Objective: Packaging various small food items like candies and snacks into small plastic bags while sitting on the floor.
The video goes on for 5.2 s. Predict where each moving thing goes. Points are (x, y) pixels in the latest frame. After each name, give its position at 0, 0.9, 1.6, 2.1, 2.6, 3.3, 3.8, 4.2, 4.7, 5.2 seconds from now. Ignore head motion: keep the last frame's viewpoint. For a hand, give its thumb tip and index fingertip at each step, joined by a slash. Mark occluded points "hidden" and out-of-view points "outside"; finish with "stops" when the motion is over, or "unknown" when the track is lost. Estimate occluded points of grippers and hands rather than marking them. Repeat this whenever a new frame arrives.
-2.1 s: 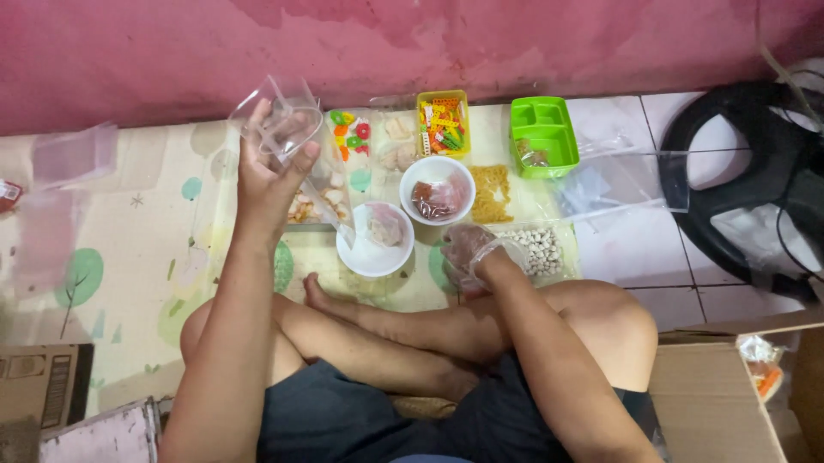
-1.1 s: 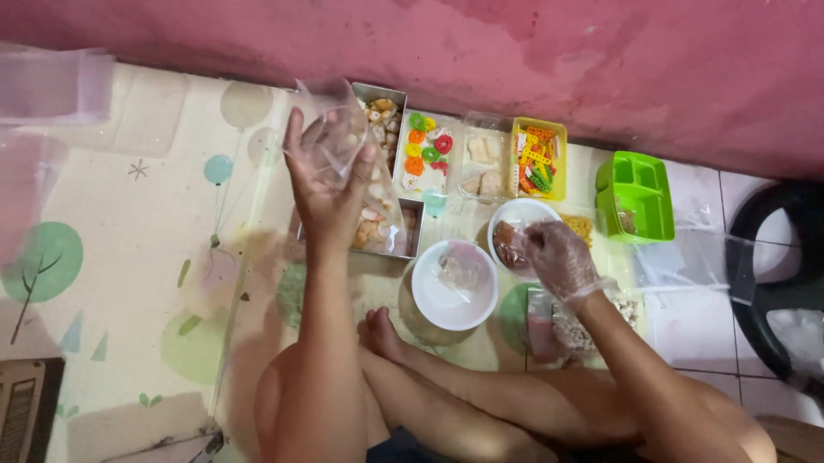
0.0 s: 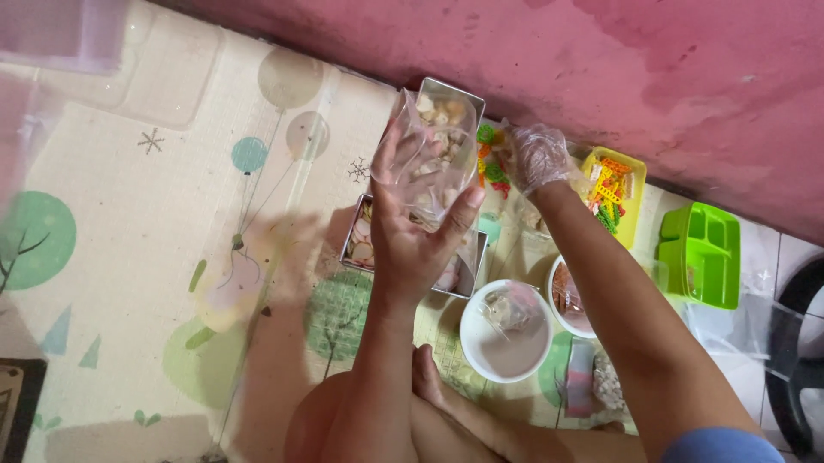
large clear plastic bag: (435, 167) (449, 174) (500, 210) (540, 237) (539, 218) (508, 221) (509, 212) (533, 230) (561, 241) (539, 215)
yellow and white flower crackers: hidden hidden (616, 156) (500, 265) (525, 262) (520, 273) (507, 270) (497, 267) (523, 283) (526, 263)
beige dried snack piece: (534, 218) (534, 218) (534, 218) (534, 218) (534, 218) (534, 218) (537, 219) (642, 186) (552, 267) (544, 230)
left hand: (478, 199)/(397, 126) (492, 210)/(415, 126) (528, 262)/(483, 156) (549, 287)/(531, 182) (564, 258)/(512, 159) (531, 260)/(488, 148) (538, 266)/(491, 153) (550, 277)/(517, 170) (573, 303)/(551, 184) (569, 261)/(518, 155)
right hand: (505, 155)/(510, 132) (500, 150)/(504, 150) (617, 195)/(634, 157) (605, 249)/(612, 225) (625, 246)/(622, 247) (550, 220)/(555, 230) (557, 217)/(554, 218) (659, 207)/(673, 182) (641, 273)/(633, 260) (710, 285)/(711, 278)

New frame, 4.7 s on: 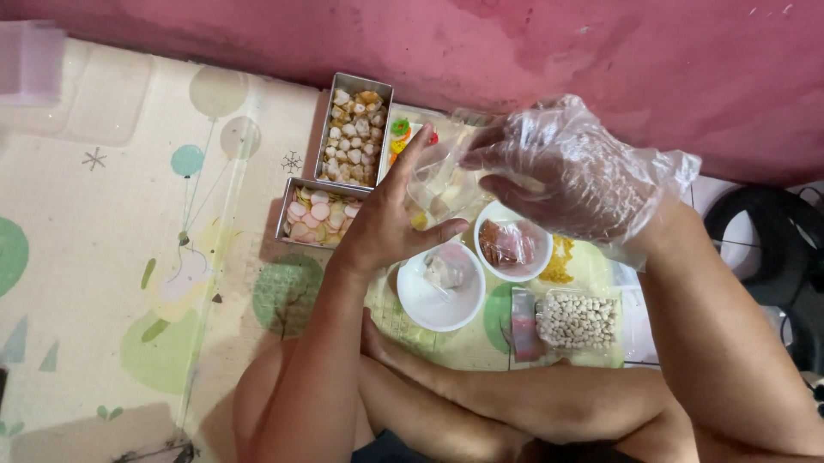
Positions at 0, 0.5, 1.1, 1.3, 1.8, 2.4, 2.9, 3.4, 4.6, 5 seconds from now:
large clear plastic bag: (444, 177) (423, 158) (422, 159) (417, 157) (417, 154) (418, 158) stops
yellow and white flower crackers: (420, 221) (421, 204) (423, 184) (422, 185) (420, 183) hidden hidden hidden hidden hidden
beige dried snack piece: (442, 202) (434, 171) (438, 161) (437, 158) (436, 157) (429, 161) (428, 163) stops
yellow and white lattice cracker sticks: hidden hidden hidden hidden hidden hidden hidden hidden (524, 138) (515, 154)
left hand: (467, 232)/(424, 127) (458, 196)/(392, 107) (457, 194)/(386, 111) (452, 194)/(384, 111) (451, 191)/(384, 111) (452, 190)/(386, 110) (447, 191)/(384, 110) (449, 190)/(385, 111) (452, 194)/(389, 113) (450, 195)/(391, 115)
right hand: (489, 182)/(471, 168) (602, 205)/(602, 198) (527, 166)/(531, 157) (522, 157)/(520, 148) (516, 145)/(523, 142) (509, 152)/(521, 131) (523, 150)/(527, 144) (532, 147)/(532, 146) (525, 142)/(528, 137) (513, 172)/(517, 164)

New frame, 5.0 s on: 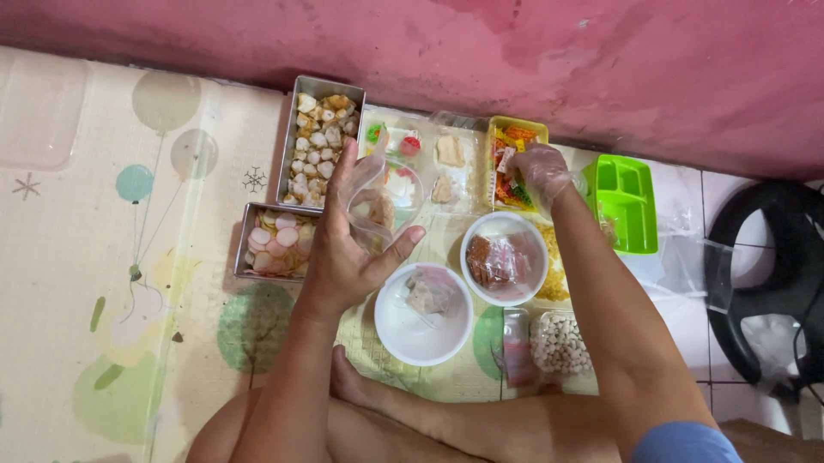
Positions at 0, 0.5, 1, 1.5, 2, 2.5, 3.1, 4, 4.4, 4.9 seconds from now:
large clear plastic bag: (381, 199) (383, 203) (402, 208) (430, 242) (445, 317) (483, 381) (580, 412) (539, 401) (527, 408) (537, 395)
yellow and white lattice cracker sticks: (507, 159) (504, 155) (536, 136) (498, 189) (483, 286) (470, 388) (568, 416) (531, 402) (531, 412) (540, 399)
left hand: (422, 234)/(348, 143) (422, 238)/(354, 146) (435, 247)/(375, 149) (451, 287)/(412, 187) (477, 347)/(453, 229) (503, 408)/(479, 284) (606, 453)/(576, 353) (514, 379)/(525, 346) (524, 377)/(517, 366) (534, 363)/(521, 357)
right hand: (505, 180)/(510, 170) (494, 173)/(503, 153) (523, 142)/(532, 140) (477, 200)/(491, 150) (484, 309)/(485, 254) (660, 401)/(656, 369) (648, 398)/(639, 363) (574, 402)/(563, 381) (688, 323)/(672, 314) (659, 244)/(654, 239)

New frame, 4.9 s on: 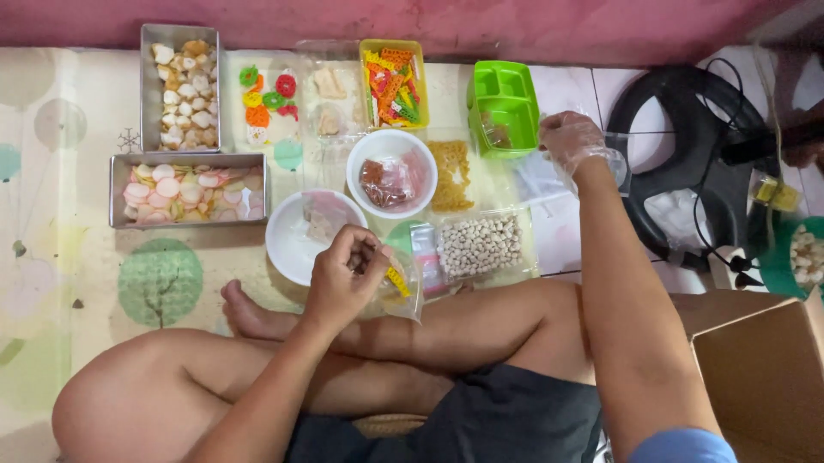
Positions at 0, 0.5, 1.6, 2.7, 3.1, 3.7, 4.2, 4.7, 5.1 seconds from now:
large clear plastic bag: (394, 278) (402, 293) (404, 283) (404, 296) (204, 269) (191, 248) (187, 214) (197, 221) (184, 230)
yellow and white lattice cracker sticks: (397, 280) (403, 288) (400, 286) (393, 299) (314, 285) (205, 266) (196, 245) (204, 247) (197, 257)
brown seasoning sachet: (497, 132) (501, 116) (488, 106) (379, 312) (295, 288) (201, 260) (202, 233) (207, 239) (199, 247)
left hand: (386, 250)/(374, 246) (394, 246)/(386, 242) (376, 251)/(366, 245) (357, 299)/(347, 288) (123, 269)/(101, 279) (114, 218)/(97, 221) (119, 157)/(109, 170) (109, 145)/(75, 154) (412, 267)/(406, 269)
right hand: (539, 136)/(539, 135) (496, 127)/(509, 111) (500, 106)/(507, 102) (492, 212)/(486, 204) (512, 194)/(510, 196) (506, 206)/(502, 199) (519, 208)/(520, 198) (496, 213)/(499, 209) (497, 195)/(500, 192)

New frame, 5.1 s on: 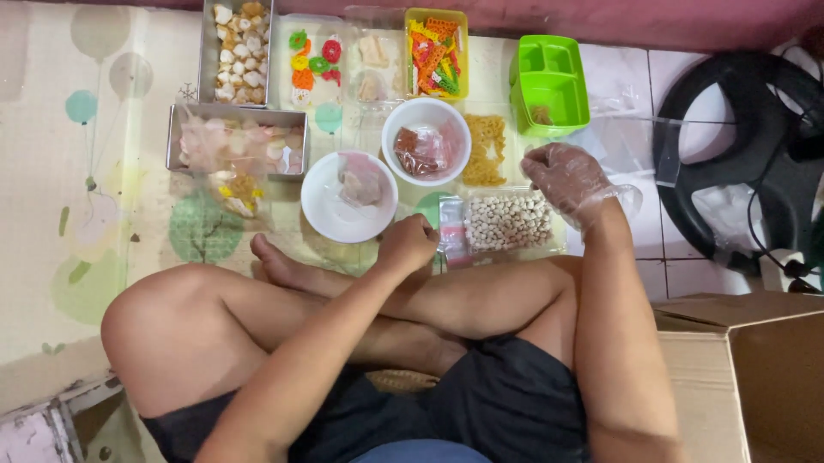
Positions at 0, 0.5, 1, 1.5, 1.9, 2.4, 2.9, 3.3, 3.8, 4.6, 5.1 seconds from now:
small clear plastic pouch: (451, 229) (451, 229) (456, 231) (397, 201) (401, 207) (412, 228) (417, 225) (410, 242) stops
left hand: (434, 233)/(428, 236) (450, 233)/(433, 236) (440, 227)/(435, 230) (408, 209)/(401, 207) (416, 213)/(410, 213) (414, 218)/(412, 212) (418, 220)/(412, 212) (417, 220)/(415, 220) (411, 215)/(411, 221) (410, 209)/(410, 220) (409, 219)/(414, 217)
right hand: (525, 165)/(529, 165) (530, 158)/(529, 158) (534, 162)/(529, 161) (449, 210)/(448, 206) (423, 213)/(423, 211) (432, 232)/(432, 229) (436, 221)/(436, 224) (427, 222)/(430, 227) (424, 213)/(431, 218) (425, 221)/(429, 212) (420, 220)/(422, 209)

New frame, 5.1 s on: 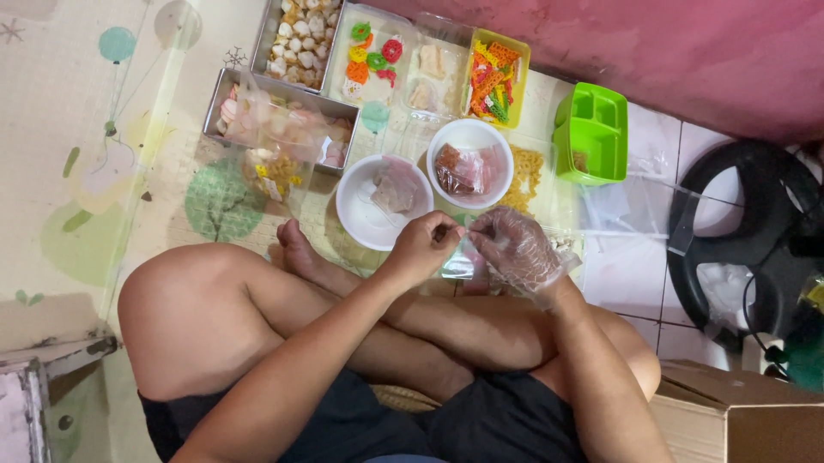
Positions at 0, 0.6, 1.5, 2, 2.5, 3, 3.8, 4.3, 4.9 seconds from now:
left hand: (459, 235)/(461, 233) (460, 230)/(461, 232) (458, 233)/(459, 227) (457, 235)/(457, 229) (460, 237)/(459, 232) (460, 237)/(462, 231) (455, 234)/(453, 235) (457, 234)/(452, 235) (449, 239)/(446, 243)
right hand: (473, 239)/(476, 228) (469, 237)/(474, 228) (466, 235)/(467, 226) (466, 239)/(469, 226) (467, 244)/(471, 234) (464, 242)/(472, 232) (462, 247)/(463, 236) stops

